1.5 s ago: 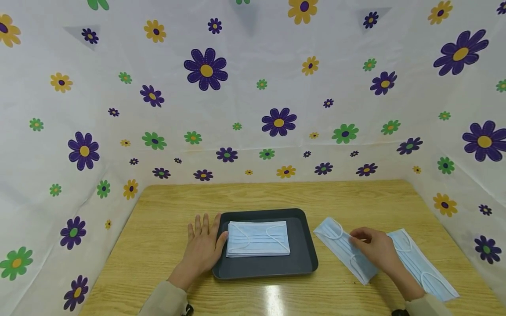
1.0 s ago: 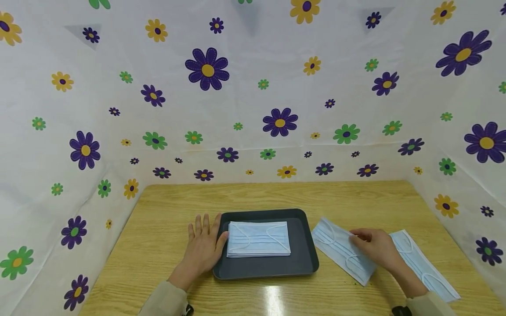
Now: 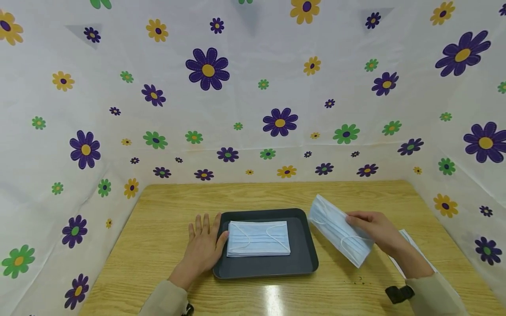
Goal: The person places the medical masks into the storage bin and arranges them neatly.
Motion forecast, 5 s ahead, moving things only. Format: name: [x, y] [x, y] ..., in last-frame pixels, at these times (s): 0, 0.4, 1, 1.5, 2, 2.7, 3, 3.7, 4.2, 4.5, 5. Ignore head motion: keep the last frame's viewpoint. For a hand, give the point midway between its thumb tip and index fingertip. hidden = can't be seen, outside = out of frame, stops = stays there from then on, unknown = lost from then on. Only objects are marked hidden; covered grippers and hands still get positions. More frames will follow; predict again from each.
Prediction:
light blue medical mask: [341, 230] [317, 225] [284, 230] [271, 234] [266, 233] [262, 234] [260, 235] stops
right hand: [343, 215] [321, 209] [288, 213] [273, 218] [268, 217] [261, 217] [260, 218] [261, 215] [264, 212] [267, 209] [281, 203]

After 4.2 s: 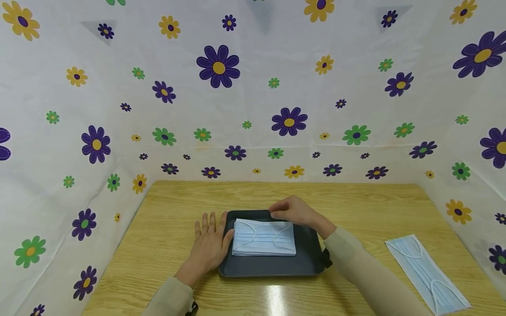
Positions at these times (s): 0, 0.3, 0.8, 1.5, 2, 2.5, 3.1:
right hand: [271, 211] [274, 209] [288, 203] [330, 208] [357, 219] [380, 231] [407, 241]

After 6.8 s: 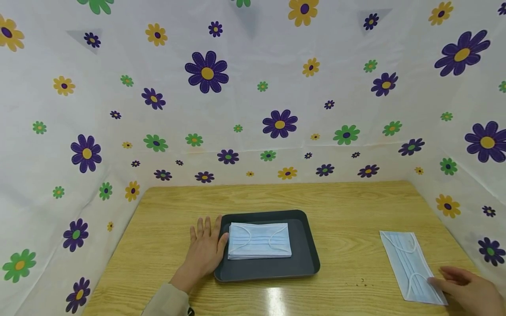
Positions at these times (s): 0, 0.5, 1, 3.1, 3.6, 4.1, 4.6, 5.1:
light blue medical mask: [411, 267] [411, 267] [412, 266] hidden [361, 238] [335, 231] [306, 230] [290, 230]

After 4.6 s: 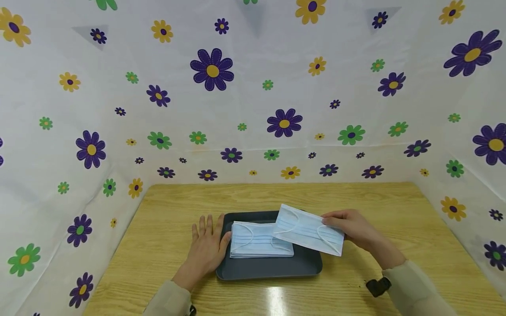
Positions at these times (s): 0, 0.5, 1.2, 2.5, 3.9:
light blue medical mask: [309, 230] [293, 230] [273, 232] [265, 235] [263, 237]
right hand: [320, 218] [303, 217] [283, 218] [274, 219] [282, 212]

